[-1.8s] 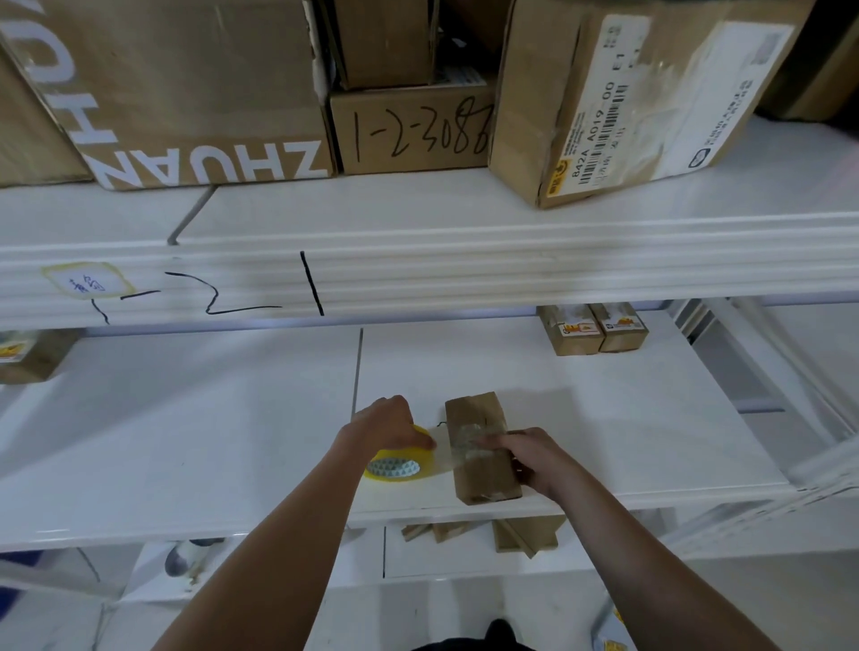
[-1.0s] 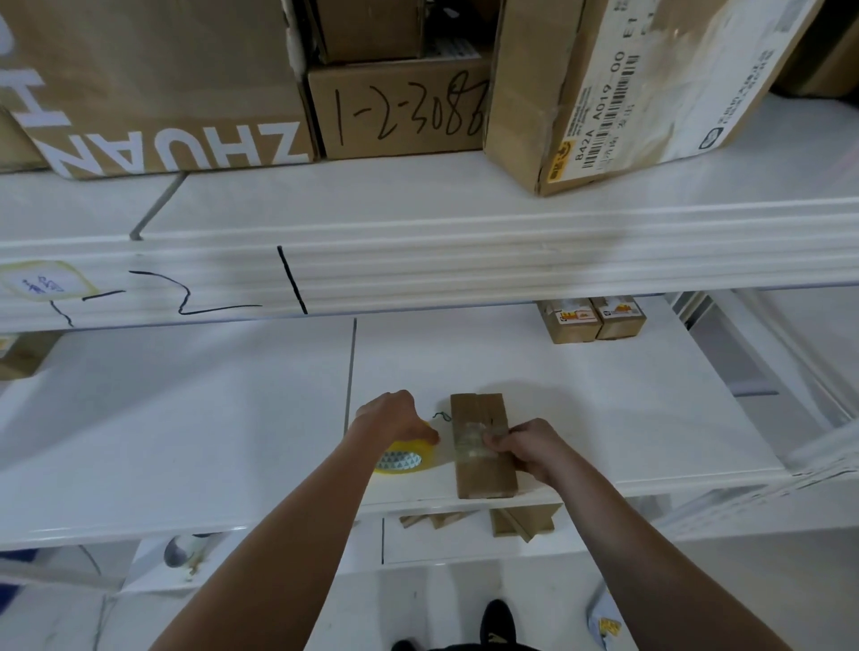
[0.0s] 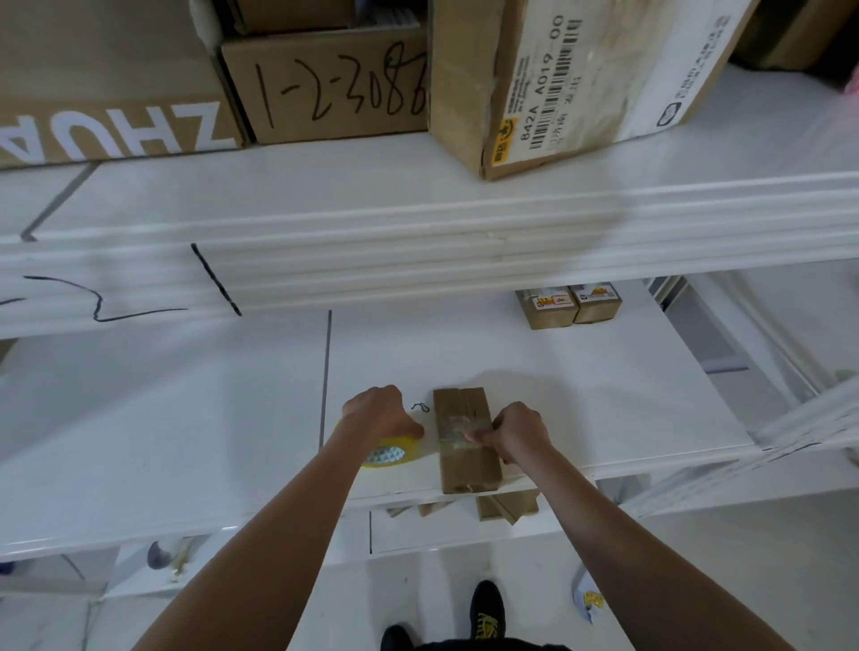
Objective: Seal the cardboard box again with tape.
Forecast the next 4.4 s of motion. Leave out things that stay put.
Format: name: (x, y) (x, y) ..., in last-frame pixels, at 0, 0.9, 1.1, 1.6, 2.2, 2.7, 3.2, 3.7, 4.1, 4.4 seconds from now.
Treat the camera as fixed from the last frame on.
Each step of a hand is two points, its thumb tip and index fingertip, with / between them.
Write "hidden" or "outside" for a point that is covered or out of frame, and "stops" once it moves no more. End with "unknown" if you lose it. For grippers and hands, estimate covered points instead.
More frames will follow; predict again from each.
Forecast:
small pink box cutter: hidden (525, 430) (495, 391) (445, 423) (440, 431) stops
left hand: (424, 430)/(394, 416) (416, 426)/(386, 418) (416, 424)/(386, 416) (417, 427)/(386, 423) (416, 427)/(385, 420) (414, 426)/(383, 415) (414, 427)/(416, 416) stops
right hand: (462, 434)/(495, 439) (519, 422)/(542, 431) (492, 394)/(500, 385) (446, 416)/(435, 427) (435, 424)/(434, 420) (435, 427)/(433, 422) (438, 430)/(435, 426) (434, 423)/(433, 423) stops

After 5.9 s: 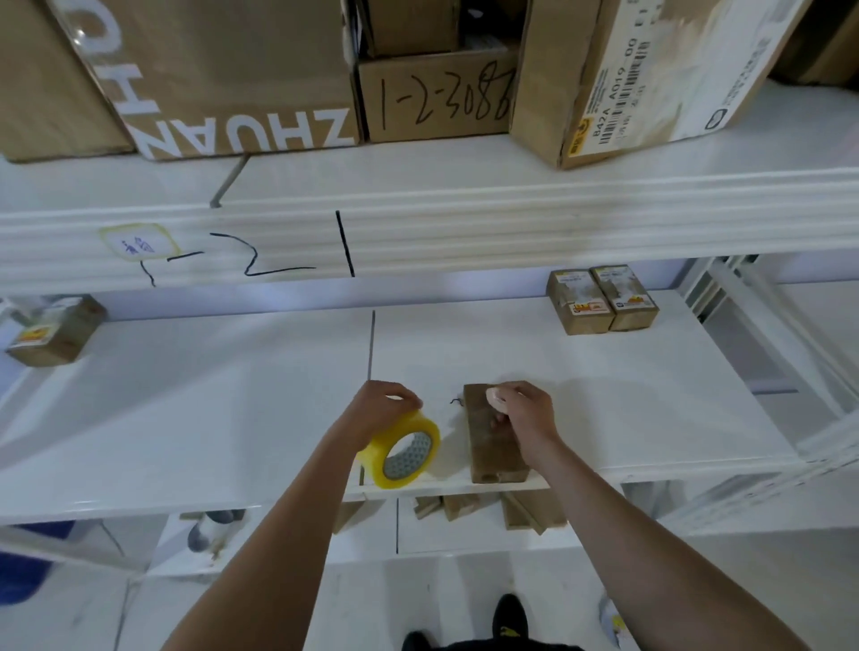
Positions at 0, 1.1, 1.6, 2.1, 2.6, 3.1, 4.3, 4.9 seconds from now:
yellow tape roll: (401, 450) (411, 473) (402, 489) (403, 528) (408, 535) (398, 553) (405, 536) (407, 529)
small pink box cutter: (498, 399) (549, 444) stops
left hand: (417, 403)/(420, 404) (408, 429)/(414, 431) (414, 483)/(404, 449) (417, 486)/(399, 474) (416, 520)/(402, 494) (408, 526)/(395, 528) (409, 511)/(395, 516) (395, 503)/(385, 525)
right hand: (495, 395)/(491, 396) (409, 433)/(417, 434) (414, 444)/(407, 453) (418, 463)/(407, 471) (421, 465)/(411, 479) (407, 470)/(404, 471) (410, 449)/(418, 440) (439, 398)/(445, 409)

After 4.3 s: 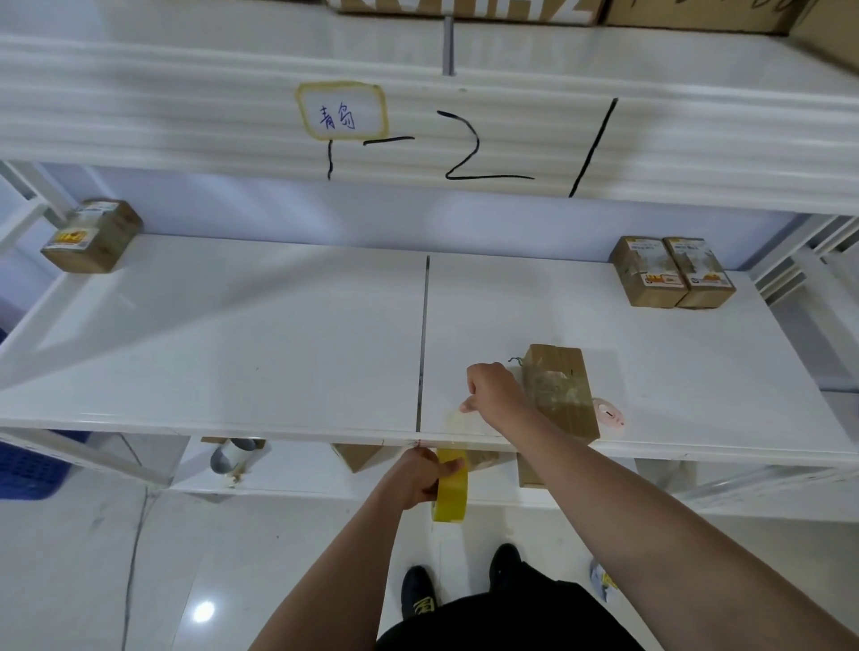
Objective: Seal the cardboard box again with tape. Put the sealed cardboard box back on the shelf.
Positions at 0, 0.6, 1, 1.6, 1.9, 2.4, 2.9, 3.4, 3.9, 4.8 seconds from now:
small cardboard box marked 4-3: (560, 395) (560, 395) (560, 395) (566, 399) (564, 397) (561, 399) (559, 382) (554, 347) (565, 335) (570, 337)
left hand: (464, 463)/(447, 466) (450, 454)/(438, 474) (507, 381)/(492, 414) (573, 356)/(554, 367) (555, 391)/(535, 385) (552, 384)/(542, 398) (535, 371)/(537, 369) (576, 334)/(539, 334) (574, 327)/(565, 338) (561, 337)/(555, 332)
right hand: (466, 403)/(476, 395) (512, 355)/(515, 367) (576, 354)/(589, 351) (595, 375)/(596, 387) (587, 392)/(590, 389) (587, 400)/(586, 400) (576, 389)/(587, 378) (615, 341)/(593, 330) (584, 332)/(579, 338) (591, 330)/(596, 324)

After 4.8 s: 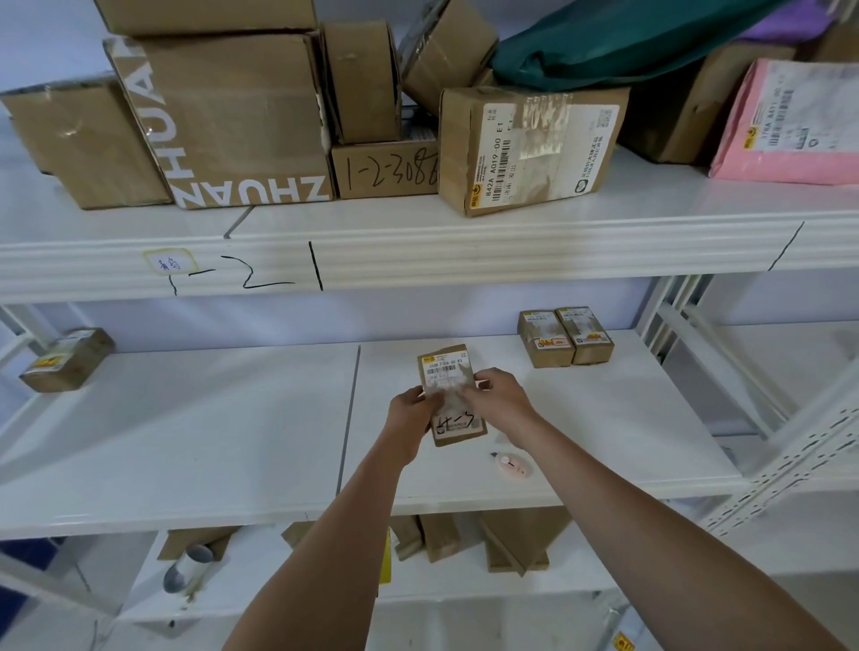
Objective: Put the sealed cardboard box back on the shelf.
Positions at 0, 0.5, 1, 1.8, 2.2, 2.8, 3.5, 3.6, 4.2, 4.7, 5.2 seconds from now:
small cardboard box marked 4-3: (452, 395) (451, 391) (452, 401) (344, 424) (222, 438) (96, 429) (105, 415) (108, 414) (100, 408) (111, 374) (122, 350)
left hand: (441, 396)/(442, 392) (435, 393)/(437, 393) (414, 373)/(434, 392) (318, 429)/(319, 413) (165, 448)/(174, 437) (18, 440)/(31, 431) (41, 410)/(52, 404) (48, 405)/(61, 401) (42, 424)/(62, 413) (53, 403)/(68, 373) (62, 381)/(75, 356)
right hand: (460, 386)/(470, 382) (481, 399)/(467, 402) (463, 372)/(458, 389) (357, 394)/(352, 407) (224, 413)/(227, 413) (90, 405)/(90, 401) (95, 392)/(102, 391) (92, 390)/(104, 393) (64, 417)/(75, 400) (71, 409)/(93, 373) (89, 385)/(105, 348)

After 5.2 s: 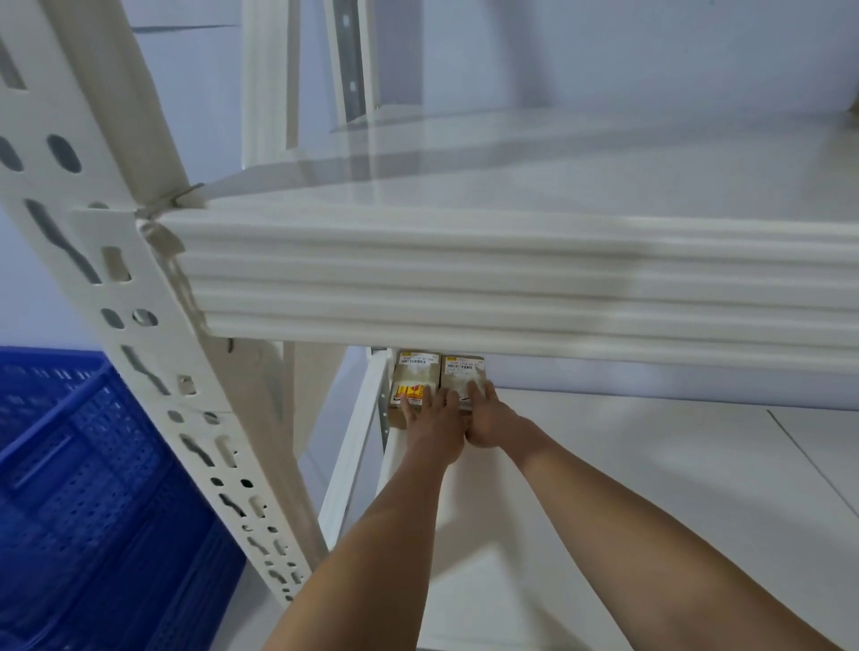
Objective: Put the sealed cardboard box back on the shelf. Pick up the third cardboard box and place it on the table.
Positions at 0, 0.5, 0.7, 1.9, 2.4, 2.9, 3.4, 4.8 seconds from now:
left hand: (449, 421)/(449, 389) (527, 431)/(519, 405) (629, 446)/(615, 400) outside outside outside outside outside
right hand: (469, 429)/(471, 381) (580, 444)/(589, 399) (716, 488)/(710, 423) outside outside outside outside outside

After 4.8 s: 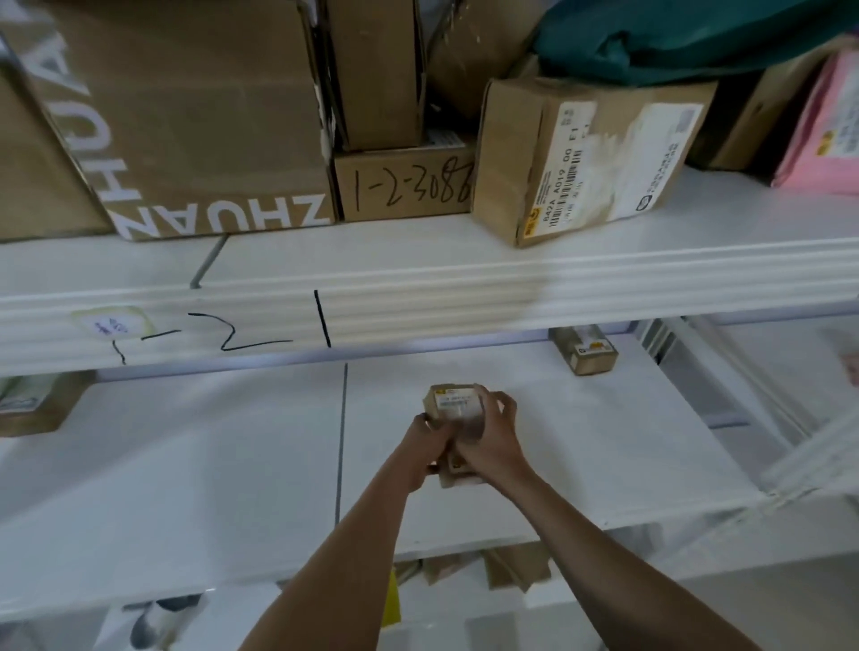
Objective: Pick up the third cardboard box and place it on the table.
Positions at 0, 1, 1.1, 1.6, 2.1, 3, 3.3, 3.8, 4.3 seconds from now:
small cardboard box with orange sticker: (456, 432) (488, 425) (488, 429) (480, 431) (491, 425) (469, 472) (469, 483) stops
left hand: (459, 418)/(456, 418) (472, 428)/(470, 413) (471, 425)/(472, 417) (482, 420)/(464, 420) (481, 414)/(472, 404) (459, 456)/(456, 474) (469, 462)/(448, 479) (466, 478)/(456, 477) (392, 511)/(397, 521)
right hand: (453, 433)/(471, 389) (498, 407)/(488, 416) (498, 411)/(489, 419) (489, 418)/(480, 425) (490, 404)/(504, 415) (478, 447)/(488, 470) (485, 465)/(494, 474) (503, 463)/(501, 467) (504, 465)/(504, 468)

